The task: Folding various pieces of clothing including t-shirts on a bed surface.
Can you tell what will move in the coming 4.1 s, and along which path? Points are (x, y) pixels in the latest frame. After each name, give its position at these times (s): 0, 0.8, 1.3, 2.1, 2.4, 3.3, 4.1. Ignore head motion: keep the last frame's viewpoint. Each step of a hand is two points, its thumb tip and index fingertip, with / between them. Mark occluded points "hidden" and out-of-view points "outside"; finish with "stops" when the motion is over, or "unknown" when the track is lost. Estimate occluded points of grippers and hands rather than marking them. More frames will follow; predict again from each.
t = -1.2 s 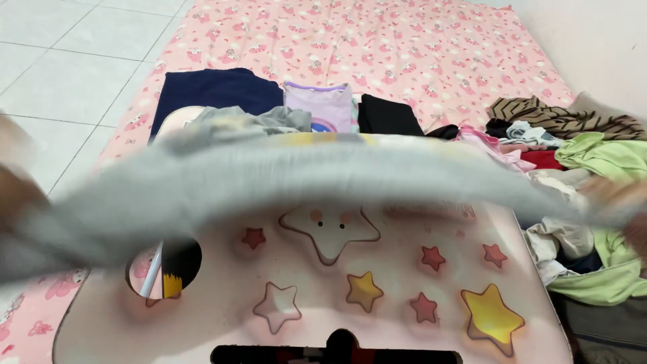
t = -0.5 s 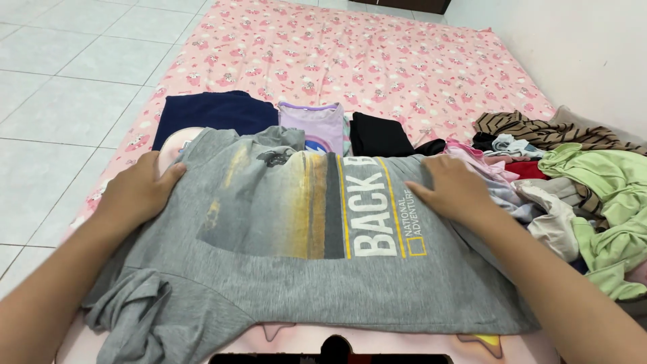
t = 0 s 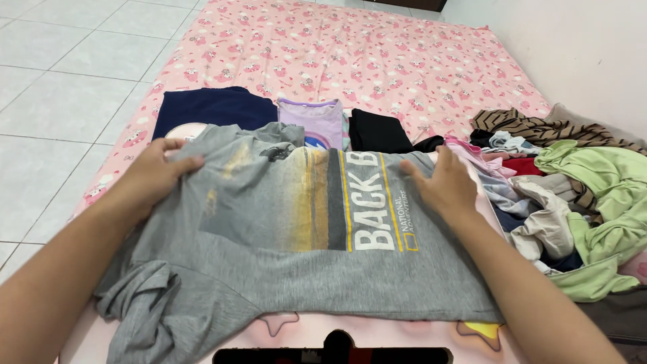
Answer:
gray printed t-shirt: (303, 227) (310, 213) (312, 210) stops
left hand: (207, 163)/(189, 150) (184, 148)/(179, 159) (154, 133)/(159, 151) (156, 159)/(144, 173) (160, 156)/(145, 171) (164, 161)/(143, 174) (246, 152)/(238, 132)
right hand: (404, 162)/(437, 154) (430, 166)/(446, 162) (472, 156)/(476, 160) (478, 156)/(473, 158) (484, 156)/(475, 160) (479, 169)/(482, 167) (415, 137)/(432, 135)

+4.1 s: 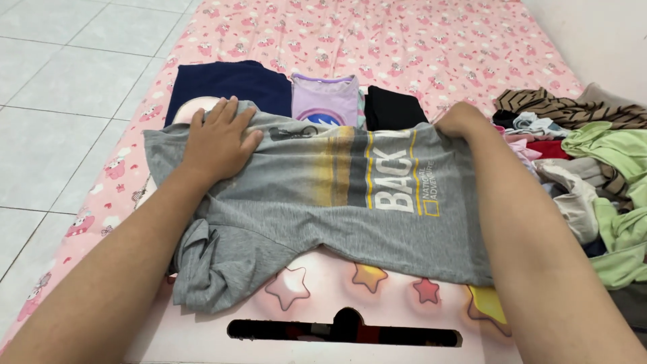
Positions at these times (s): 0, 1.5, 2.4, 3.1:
right hand: (433, 122)/(451, 120) (465, 122)/(479, 130) (473, 119)/(482, 128) (518, 84)/(519, 87)

